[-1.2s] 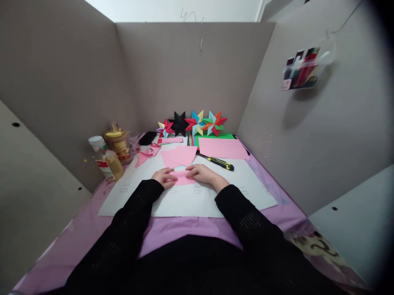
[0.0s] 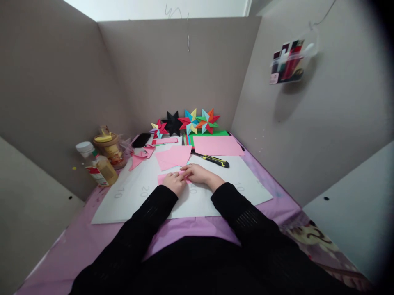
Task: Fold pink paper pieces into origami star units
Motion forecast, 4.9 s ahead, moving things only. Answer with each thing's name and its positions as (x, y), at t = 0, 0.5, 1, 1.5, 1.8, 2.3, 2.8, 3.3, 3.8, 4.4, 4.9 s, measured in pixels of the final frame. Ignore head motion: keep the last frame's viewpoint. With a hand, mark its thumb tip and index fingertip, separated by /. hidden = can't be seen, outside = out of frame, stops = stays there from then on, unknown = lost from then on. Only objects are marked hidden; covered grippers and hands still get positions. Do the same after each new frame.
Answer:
right hand: (188, 177)/(180, 178) (186, 176)/(179, 176) (188, 176)/(179, 176) (188, 176)/(180, 175) (187, 176)/(180, 175) (189, 176)/(180, 175) (187, 176)/(179, 175) (191, 172)/(184, 169) (191, 177)/(193, 177) stops

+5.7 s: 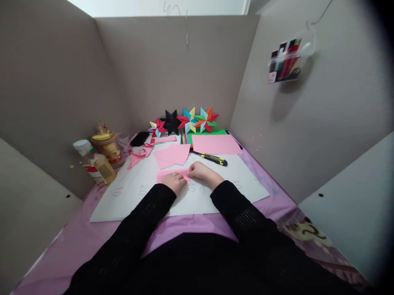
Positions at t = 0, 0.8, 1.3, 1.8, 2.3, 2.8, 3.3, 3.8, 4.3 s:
left hand: (183, 183)/(186, 183) (179, 187)/(187, 183) (179, 187)/(187, 184) (178, 187)/(187, 183) (180, 186)/(186, 184) (183, 180)/(175, 167) (156, 174)/(159, 167) (158, 176)/(161, 173) (163, 173)/(161, 172)
right hand: (190, 176)/(192, 177) (185, 178)/(179, 180) (178, 177)/(176, 174) (195, 170)/(191, 169) (184, 179)/(179, 173) (184, 179)/(178, 172) (185, 177)/(179, 173) (183, 179)/(177, 175) (177, 180)/(171, 174)

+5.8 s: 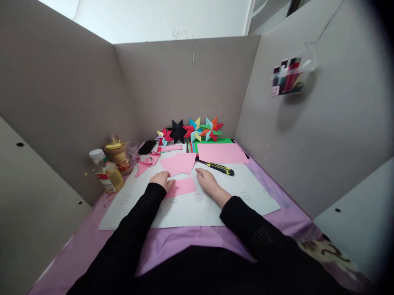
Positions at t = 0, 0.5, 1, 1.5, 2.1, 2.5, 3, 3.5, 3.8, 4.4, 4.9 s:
left hand: (174, 182)/(169, 178) (173, 178)/(175, 179) (181, 179)/(180, 177) (183, 181)/(180, 177) (184, 181)/(181, 178) (172, 173)/(169, 177) (166, 170)/(168, 176) (181, 183)/(179, 184) (176, 181)/(172, 187) (174, 178)/(173, 180) (173, 176)/(169, 184)
right hand: (199, 175)/(194, 171) (194, 173)/(190, 168) (187, 179)/(187, 173) (186, 181)/(188, 182) (186, 185)/(188, 187) (187, 187)/(189, 189) (188, 184)/(190, 185) stops

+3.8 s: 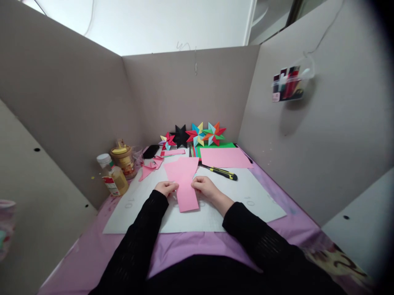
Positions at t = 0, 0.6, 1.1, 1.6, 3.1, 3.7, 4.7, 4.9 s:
pink origami paper square: (187, 193) (185, 190) (184, 194) (183, 196) (188, 182) (191, 178) stops
left hand: (179, 185)/(175, 190) (178, 181)/(176, 184) (176, 179)/(172, 187) (174, 177)/(171, 185) (185, 186)/(178, 194) (183, 187)/(179, 193) (185, 192)/(183, 177) (187, 195)/(185, 179)
right hand: (192, 186)/(195, 187) (192, 187)/(195, 188) (191, 188)/(194, 189) (190, 190)/(193, 191) (196, 180)/(199, 183) (199, 176)/(201, 179) stops

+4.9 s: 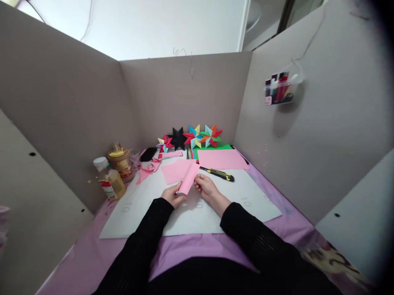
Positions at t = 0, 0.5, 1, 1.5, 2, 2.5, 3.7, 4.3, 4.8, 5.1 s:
pink origami paper square: (188, 179) (190, 179) (183, 174) (180, 178) (174, 190) (176, 194) stops
left hand: (185, 197)/(183, 181) (187, 198)/(186, 189) (176, 184)/(171, 178) (174, 185)/(168, 179) (166, 191)/(160, 181) (172, 211)/(179, 209) (181, 201)/(180, 195) (175, 193)/(175, 193) (174, 198)/(178, 197) (175, 204)/(180, 200)
right hand: (194, 178)/(197, 180) (194, 178)/(197, 181) (194, 179)/(196, 180) (193, 187)/(186, 184) (190, 197)/(181, 196) (192, 202)/(187, 203) (188, 196)/(187, 197) (183, 193)/(184, 194) stops

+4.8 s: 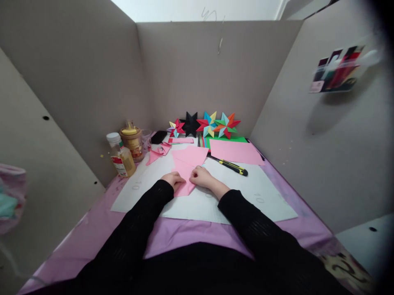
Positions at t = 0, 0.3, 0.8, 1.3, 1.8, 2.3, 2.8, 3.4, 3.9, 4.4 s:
left hand: (183, 182)/(186, 182) (183, 188)/(188, 185) (184, 188)/(188, 186) (184, 190)/(189, 185) (184, 189)/(189, 185) (184, 189)/(189, 185) (184, 187)/(189, 185) (184, 189)/(189, 185) (185, 190)/(191, 187) (186, 191)/(191, 190)
right hand: (191, 178)/(192, 179) (191, 178)/(192, 179) (191, 177)/(192, 179) (192, 178)/(191, 175) (199, 192)/(188, 187) (199, 195)/(187, 191) (201, 194)/(190, 193) (195, 187)/(190, 185) (192, 177)/(194, 178) (192, 177)/(190, 176)

